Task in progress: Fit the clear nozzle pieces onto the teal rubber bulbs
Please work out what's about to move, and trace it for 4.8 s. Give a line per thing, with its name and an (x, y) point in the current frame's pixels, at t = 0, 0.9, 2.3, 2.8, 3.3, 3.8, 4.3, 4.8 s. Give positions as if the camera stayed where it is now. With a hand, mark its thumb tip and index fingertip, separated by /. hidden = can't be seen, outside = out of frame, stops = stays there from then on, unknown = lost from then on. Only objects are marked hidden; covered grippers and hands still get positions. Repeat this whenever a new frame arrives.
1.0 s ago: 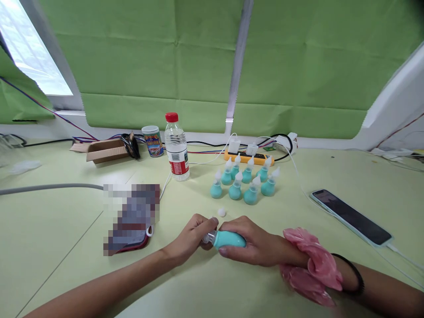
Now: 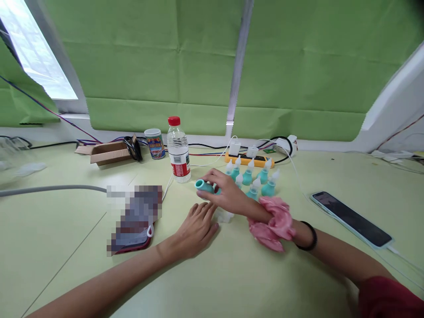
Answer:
teal rubber bulb: (206, 187) (193, 198) stops
teal rubber bulb: (217, 191) (215, 190) (232, 245) (231, 237) (230, 241) (232, 244) stops
white nozzle tip: (218, 176) (216, 174) (214, 214) (205, 201) stops
clear nozzle connector: hidden hidden (225, 226) (222, 217) stops
left hand: (218, 224)/(222, 211) (215, 223)/(221, 217) (209, 207)/(202, 219) (217, 222)/(215, 216) (216, 222)/(221, 221) (218, 221)/(219, 224) (219, 223)/(221, 222) (214, 227)/(221, 223)
right hand: (200, 194)/(198, 187) (211, 188)/(215, 163) (224, 233)/(223, 237) (227, 218)/(221, 222) (226, 221)/(222, 225) (226, 222)/(223, 227) stops

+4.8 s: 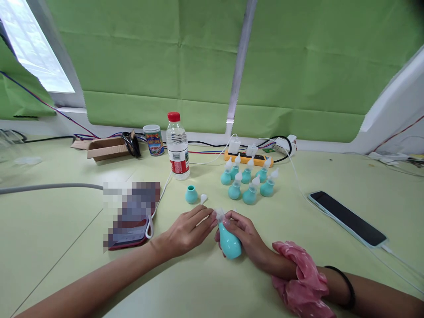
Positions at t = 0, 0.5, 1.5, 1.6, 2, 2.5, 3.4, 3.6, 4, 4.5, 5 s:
teal rubber bulb: (230, 243) (234, 240) (237, 240) (237, 240) (238, 241) (236, 238) (238, 237) (241, 228) (240, 223) (234, 244) (242, 231)
clear nozzle connector: (221, 216) (221, 214) (221, 217) (221, 217) (221, 218) (221, 213) (222, 215) (225, 208) (223, 211) (217, 234) hidden
left hand: (212, 224)/(219, 220) (210, 223)/(217, 225) (219, 226)/(220, 218) (219, 224)/(221, 224) (216, 223)/(222, 222) (215, 222)/(220, 222) (212, 221)/(215, 225) (208, 207)/(209, 212) (203, 213)/(210, 212) (220, 215)/(206, 238) (210, 210)/(203, 224)
right hand: (224, 219)/(223, 226) (225, 218)/(225, 224) (225, 217)/(225, 224) (225, 218)/(226, 225) (225, 219)/(226, 226) (226, 217)/(226, 223) (227, 216)/(227, 223) (231, 209)/(231, 214) (226, 219)/(228, 219) (218, 245)/(228, 248) (231, 231)/(232, 229)

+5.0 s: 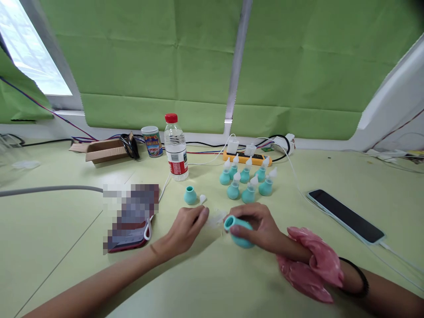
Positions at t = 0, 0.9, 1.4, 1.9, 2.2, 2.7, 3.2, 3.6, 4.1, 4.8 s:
teal rubber bulb: (240, 231) (205, 186) stops
teal rubber bulb: (233, 192) (233, 192) (233, 192) (225, 181) (224, 240) (233, 229) (239, 226) (237, 231) (235, 236) (233, 235)
white nozzle tip: (237, 177) (237, 177) (236, 178) (235, 180) (218, 220) (217, 212) (210, 202) stops
clear nozzle connector: hidden hidden hidden hidden hidden (225, 221) (231, 207) (226, 212) stops
left hand: (209, 211)/(202, 225) (209, 222)/(212, 216) (205, 217)/(213, 212) (210, 221)/(208, 215) (226, 226)/(209, 227) (213, 205)/(202, 217) (210, 203)/(209, 202) (225, 219)/(222, 216) (222, 215)/(225, 220) (221, 216)/(222, 219)
right hand: (229, 232)/(230, 230) (202, 182)/(201, 176) (228, 183)/(229, 165) (233, 188)/(227, 167) (223, 230)/(213, 194) (221, 231)/(221, 232) (233, 212)/(230, 212) (231, 209)/(228, 219) (232, 212)/(229, 223) (232, 213)/(229, 222)

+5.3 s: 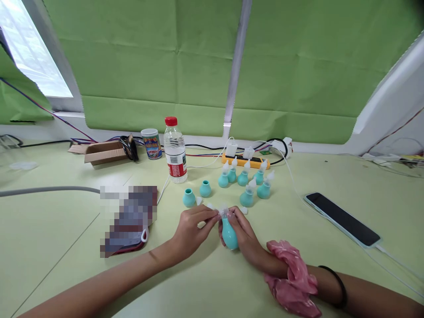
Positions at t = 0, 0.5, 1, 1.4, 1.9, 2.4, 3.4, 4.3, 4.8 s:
teal rubber bulb: (229, 235) (234, 231) (234, 229) (228, 250) (235, 203) (219, 192) stops
teal rubber bulb: (246, 199) (246, 199) (246, 199) (246, 199) (246, 199) (246, 199) (211, 232) (201, 221) (205, 227)
white nozzle tip: (252, 183) (252, 183) (252, 183) (252, 183) (252, 183) (252, 183) (234, 214) (241, 228) (245, 235)
clear nozzle connector: (224, 213) (221, 210) (223, 213) (220, 216) (217, 219) (214, 222) (214, 222) (214, 222) hidden
clear nozzle connector: hidden hidden hidden hidden hidden hidden (225, 219) (206, 203) (205, 206)
left hand: (218, 217)/(222, 218) (213, 213)/(214, 218) (201, 207)/(201, 215) (229, 233)/(208, 249) (208, 201)/(202, 208) (203, 211)/(208, 205) (222, 239)/(219, 211) (205, 213)/(210, 217) (212, 215)/(208, 208)
right hand: (228, 212)/(225, 221) (230, 207)/(229, 217) (220, 226)/(221, 225) (213, 256)/(217, 257) (231, 205)/(226, 203) (216, 193)/(213, 182) (227, 225)/(227, 222) (213, 202)/(214, 201) (212, 212)/(210, 206)

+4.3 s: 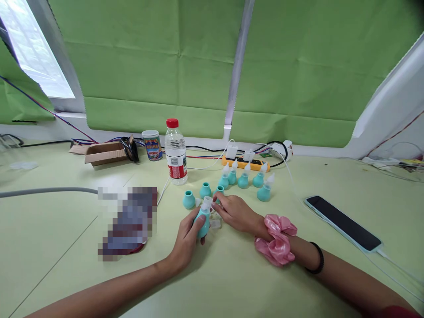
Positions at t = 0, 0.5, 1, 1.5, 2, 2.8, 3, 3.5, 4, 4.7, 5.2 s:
teal rubber bulb: (202, 223) (206, 230) (203, 237) (209, 235) (211, 231) (212, 237) (212, 238) (208, 236) (200, 229) (216, 268) (211, 242)
clear nozzle connector: (207, 205) (206, 208) (205, 212) (201, 212) (200, 218) (204, 222) (204, 222) (200, 215) (213, 218) (228, 215) (226, 200)
left hand: (206, 216)/(210, 220) (213, 217)/(209, 210) (207, 217)/(208, 213) (206, 219)/(201, 218) (205, 222)/(197, 225) (209, 228)/(205, 228) (210, 229)/(206, 228) (205, 219)/(199, 219) (215, 224)/(211, 229) (225, 258)/(225, 261) (218, 236)/(221, 235)
right hand: (213, 204)/(215, 204) (213, 214)/(211, 208) (212, 220)/(207, 218) (210, 219)/(205, 221) (209, 220)/(205, 221) (214, 224)/(212, 226) (216, 225)/(212, 228) (220, 216)/(218, 218) (220, 206)/(217, 210) (217, 209)/(231, 218) (216, 203)/(225, 200)

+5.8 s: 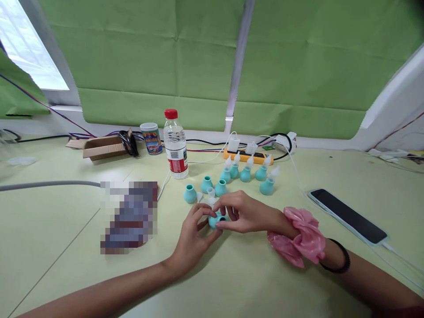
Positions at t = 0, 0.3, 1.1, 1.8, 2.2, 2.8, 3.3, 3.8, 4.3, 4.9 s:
teal rubber bulb: (217, 220) (238, 211) (229, 206) (241, 180) (236, 188) stops
teal rubber bulb: (266, 187) (266, 187) (266, 187) (266, 187) (266, 187) (260, 186) (220, 246) (211, 233) (222, 243) (221, 243)
white nozzle tip: (274, 172) (274, 172) (274, 172) (274, 172) (274, 172) (272, 174) (242, 210) hidden hidden hidden
clear nozzle connector: hidden hidden hidden hidden hidden (267, 179) (236, 234) (217, 210) (216, 217) (215, 218)
left hand: (220, 227)/(217, 218) (223, 239)/(231, 223) (228, 224)/(227, 228) (223, 225)/(234, 203) (225, 232)/(235, 214) (225, 233)/(236, 216) (234, 246)/(229, 252) (219, 218)/(220, 216) (223, 225)/(217, 227) (221, 229)/(216, 227)
right hand: (220, 224)/(219, 218) (238, 192)/(243, 197) (230, 208)/(219, 199) (237, 183)/(241, 177) (233, 191)/(232, 178) (267, 181)/(271, 181) (228, 198)/(236, 216) (226, 203)/(230, 201) (223, 219)/(220, 221) (224, 221)/(219, 218)

